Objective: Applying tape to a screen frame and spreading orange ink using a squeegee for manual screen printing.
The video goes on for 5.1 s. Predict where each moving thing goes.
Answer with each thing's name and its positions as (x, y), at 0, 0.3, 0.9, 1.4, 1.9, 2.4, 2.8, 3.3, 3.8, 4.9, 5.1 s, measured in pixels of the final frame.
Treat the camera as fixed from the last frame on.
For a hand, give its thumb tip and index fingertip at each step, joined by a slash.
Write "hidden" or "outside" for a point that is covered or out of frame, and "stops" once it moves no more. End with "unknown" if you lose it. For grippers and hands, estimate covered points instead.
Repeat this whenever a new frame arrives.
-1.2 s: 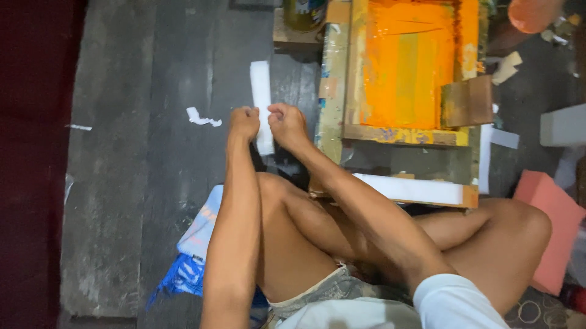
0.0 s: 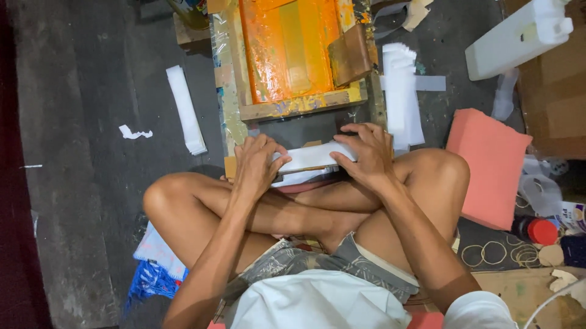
translucent white strip: (311, 156) (312, 156) (315, 153) (335, 138) (335, 152) (353, 127) (315, 140) (312, 148) (331, 108) (317, 111) (306, 83)
wooden screen frame with orange ink: (295, 50) (295, 50) (295, 50) (295, 50) (295, 50) (295, 50) (295, 50) (295, 50) (295, 50) (287, 8) outside
left hand: (288, 161)/(284, 156) (289, 156)/(285, 157) (296, 171)/(288, 143) (293, 140)/(295, 143) (307, 159)/(313, 160) (306, 153)/(314, 151) (272, 159)/(280, 158) (316, 157)/(322, 151) (286, 144)/(291, 143) (229, 87)/(211, 62) (215, 55)/(198, 35)
right hand: (333, 152)/(336, 140) (332, 152)/(335, 139) (335, 151)/(338, 138) (369, 139)/(367, 129) (377, 139)/(369, 134) (321, 138)/(314, 129) (360, 114)/(355, 117) (325, 150)/(318, 139) (355, 108)/(362, 91) (323, 106)/(319, 111) (316, 110)/(318, 102)

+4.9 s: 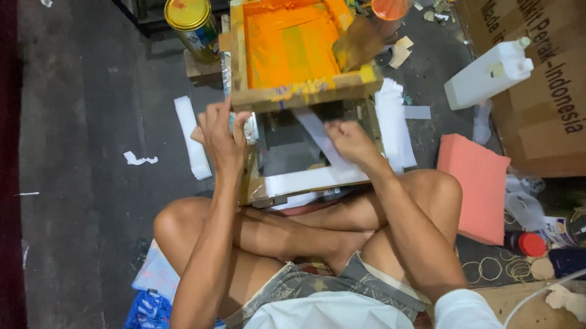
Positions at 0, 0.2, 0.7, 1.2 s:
translucent white strip: (320, 135) (311, 110) (304, 99) (304, 99)
wooden screen frame with orange ink: (298, 48) (299, 34) (302, 23) (303, 24)
left hand: (248, 113)/(231, 92) (240, 86)/(223, 69) (233, 67)/(219, 53) (233, 69)/(227, 57)
right hand: (328, 131)/(324, 135) (321, 134)/(322, 127) (313, 143)/(309, 131) (316, 143)/(306, 130)

